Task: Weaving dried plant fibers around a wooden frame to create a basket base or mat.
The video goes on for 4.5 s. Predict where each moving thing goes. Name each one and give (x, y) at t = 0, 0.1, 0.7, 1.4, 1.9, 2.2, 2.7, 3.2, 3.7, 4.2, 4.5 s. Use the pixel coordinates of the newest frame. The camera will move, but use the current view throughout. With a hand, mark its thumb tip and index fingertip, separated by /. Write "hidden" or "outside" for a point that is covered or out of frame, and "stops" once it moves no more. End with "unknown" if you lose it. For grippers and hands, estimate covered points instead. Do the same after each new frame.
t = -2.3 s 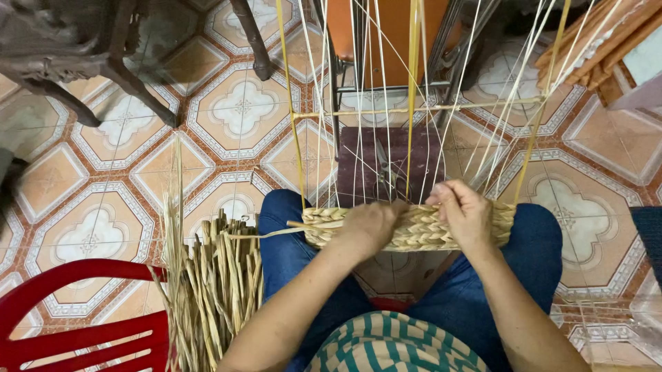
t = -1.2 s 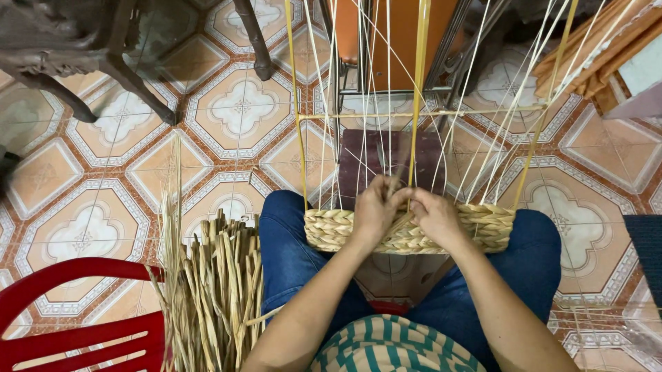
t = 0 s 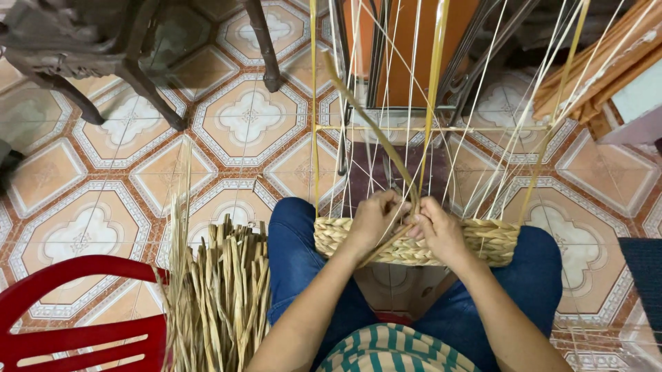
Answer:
basket frame with woven fiber band: (416, 244) (417, 244) (419, 239) (417, 239) (414, 242) (416, 241) (416, 238) (422, 239) (432, 240) (423, 237) (416, 237)
dried fiber strand: (374, 129) (395, 121) (386, 237) (287, 219) (289, 218) (292, 219) (284, 241) (287, 249) (360, 224) (330, 235) (324, 235)
left hand: (407, 205)/(405, 209) (409, 205)/(408, 212) (360, 228)/(367, 210) (374, 218)/(370, 210) (394, 206)/(396, 201) (395, 208)/(395, 196) (369, 211)/(360, 206) (368, 193)/(365, 176) (458, 123)/(461, 117) (315, 167)/(313, 166) (248, 231)/(233, 235)
right hand: (418, 215)/(413, 211) (418, 214)/(413, 212) (404, 219)/(403, 216) (392, 225)/(391, 213) (405, 211)/(402, 206) (405, 209)/(402, 208) (393, 215)/(390, 210) (395, 211)/(395, 206) (399, 214)/(395, 206) stops

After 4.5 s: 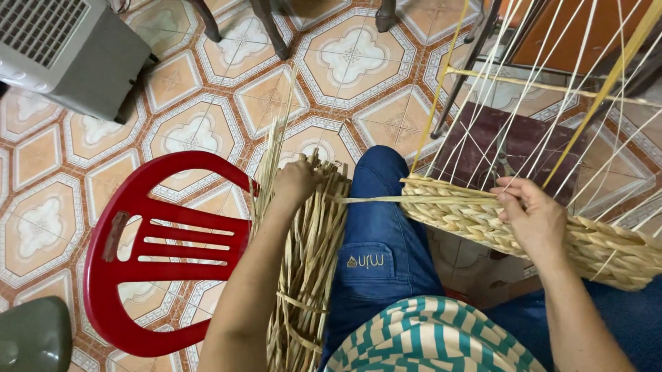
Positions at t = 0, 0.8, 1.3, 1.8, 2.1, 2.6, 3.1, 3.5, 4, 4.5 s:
basket frame with woven fiber band: (512, 227) (524, 231) (526, 233) (525, 233) (526, 233) (530, 230) (525, 230) (531, 230) (528, 229) (524, 229)
dried fiber strand: (403, 198) (406, 199) (413, 196) (370, 208) (368, 221) (384, 161) (550, 109) (366, 186) (362, 183) (365, 180)
long thin dried fiber strand: (302, 222) (247, 169) (346, 203) (341, 178) (349, 191) (338, 189) (337, 210) (328, 230) (339, 169) (418, 122)
left hand: (326, 175)/(310, 175) (179, 37)/(192, 35) (493, 202)/(492, 198) (492, 207)/(489, 197) (492, 208)/(497, 196) (467, 190)/(468, 174) (497, 172)/(490, 178) (449, 183)/(444, 177) (451, 182)/(456, 171) (472, 173)/(472, 180)
right hand: (504, 196)/(502, 186) (504, 195)/(505, 182) (518, 206)/(519, 204) (510, 225)/(512, 224) (509, 189)/(511, 190) (480, 201)/(483, 188) (499, 189)/(494, 187) (486, 184)/(486, 182) (463, 201)/(470, 182) (480, 184)/(480, 179)

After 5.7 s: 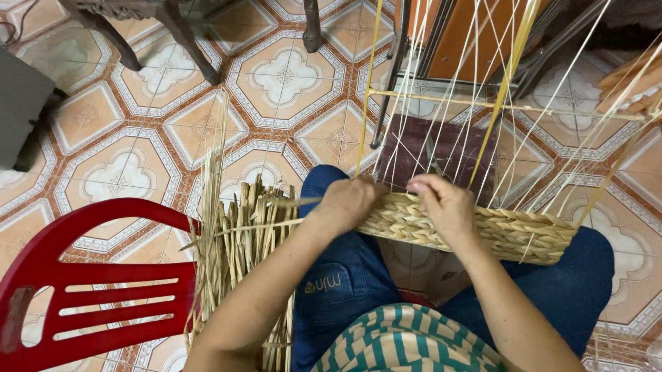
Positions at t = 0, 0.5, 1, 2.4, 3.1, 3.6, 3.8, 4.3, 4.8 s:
dried fiber strand: (300, 202) (405, 128) (326, 180) (311, 213) hidden hidden hidden hidden hidden
long thin dried fiber strand: (271, 224) (279, 239) (273, 243) (318, 193) (295, 186) (274, 205) (281, 209) (275, 231) (295, 190)
left hand: (373, 201)/(381, 191) (398, 192)/(393, 184) (370, 186)/(372, 176) (392, 155)/(386, 176) (357, 193)/(355, 183) (357, 200)/(353, 186) (375, 195)/(364, 182) (370, 193)/(370, 184) (363, 195)/(347, 181)
right hand: (417, 186)/(413, 183) (408, 188)/(407, 188) (397, 195)/(394, 188) (399, 185)/(400, 182) (385, 185)/(387, 186) (367, 199)/(367, 189) (377, 186)/(375, 180) (378, 184)/(376, 183) (372, 184)/(374, 181)

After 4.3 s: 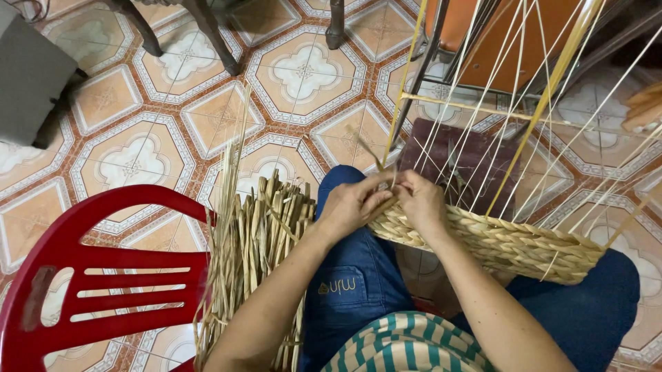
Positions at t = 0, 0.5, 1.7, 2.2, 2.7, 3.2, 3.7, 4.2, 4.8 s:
long thin dried fiber strand: (295, 229) (315, 189) (377, 190) (346, 183) (327, 174) (333, 159) (339, 172) (339, 170) (339, 175)
left hand: (395, 198)/(394, 188) (384, 199)/(368, 183) (380, 166)/(391, 167) (276, 167)/(282, 167) (386, 226)/(383, 222) (369, 177)/(359, 177) (374, 190)/(381, 174) (380, 184)/(378, 174) (372, 183)/(374, 180)
right hand: (399, 189)/(396, 187) (393, 188)/(395, 185) (386, 184)/(383, 186) (389, 174)/(386, 166) (368, 181)/(369, 187) (380, 151)/(379, 151) (395, 176)/(407, 158) (394, 176)/(401, 163) (407, 190)/(406, 170)

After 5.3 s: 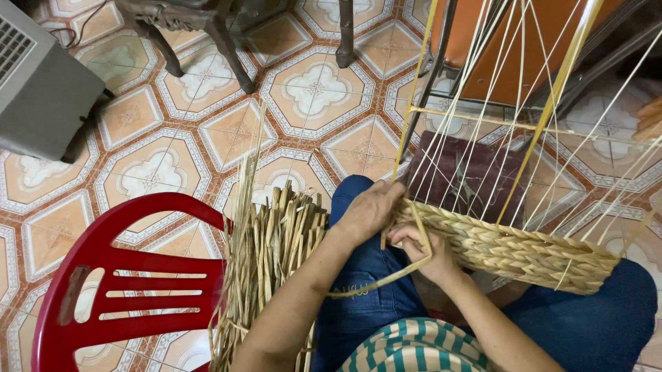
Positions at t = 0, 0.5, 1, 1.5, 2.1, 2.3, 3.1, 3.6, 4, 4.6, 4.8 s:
long thin dried fiber strand: (409, 269) (439, 195) (482, 185) (509, 205) (509, 193) (509, 193) hidden hidden hidden hidden hidden
wide dried fiber strand: hidden hidden hidden hidden hidden hidden (270, 246) (383, 192) (506, 229) (640, 274) (618, 270)
left hand: (396, 203)/(400, 193) (395, 189)/(395, 190) (409, 192)/(409, 193) (405, 188)/(406, 188) (411, 190)/(413, 189) (415, 193)/(416, 190) (275, 213)/(263, 221) (378, 185)/(379, 182) (398, 252)/(402, 240) (416, 199)/(415, 190) (415, 203)/(413, 196)
right hand: (403, 238)/(397, 239) (418, 195)/(413, 196) (442, 214)/(445, 213) (411, 241)/(404, 218) (423, 201)/(421, 197) (431, 206)/(439, 196) (459, 245)/(459, 246) (433, 217)/(429, 196) (610, 222)/(612, 224) outside (521, 219)/(533, 188)

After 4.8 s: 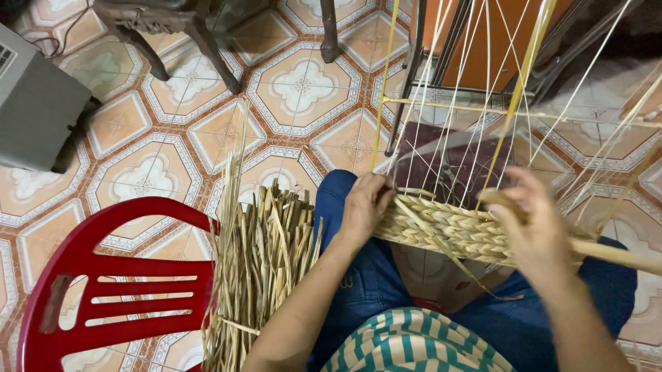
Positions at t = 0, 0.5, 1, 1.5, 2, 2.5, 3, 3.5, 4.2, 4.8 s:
wide dried fiber strand: (584, 248) (528, 189) (526, 196) (527, 204) (527, 212) (504, 226) (442, 229) (432, 222) (453, 189) (508, 236)
left hand: (392, 192)/(389, 186) (387, 195)/(388, 193) (392, 187)/(388, 179) (395, 183)/(399, 184) (403, 184)/(402, 186) (401, 187)/(400, 187) (408, 190)/(406, 192) (394, 182)/(392, 173) (419, 190)/(409, 190) (412, 188)/(405, 186)
right hand: (493, 203)/(504, 172) (402, 191)/(406, 187) (399, 196)/(408, 191) (412, 228)/(422, 211) (417, 199)/(414, 188) (416, 185)/(409, 169) (449, 192)/(447, 167) (445, 205)/(456, 194) (455, 208)/(462, 197) (448, 214)/(461, 183)

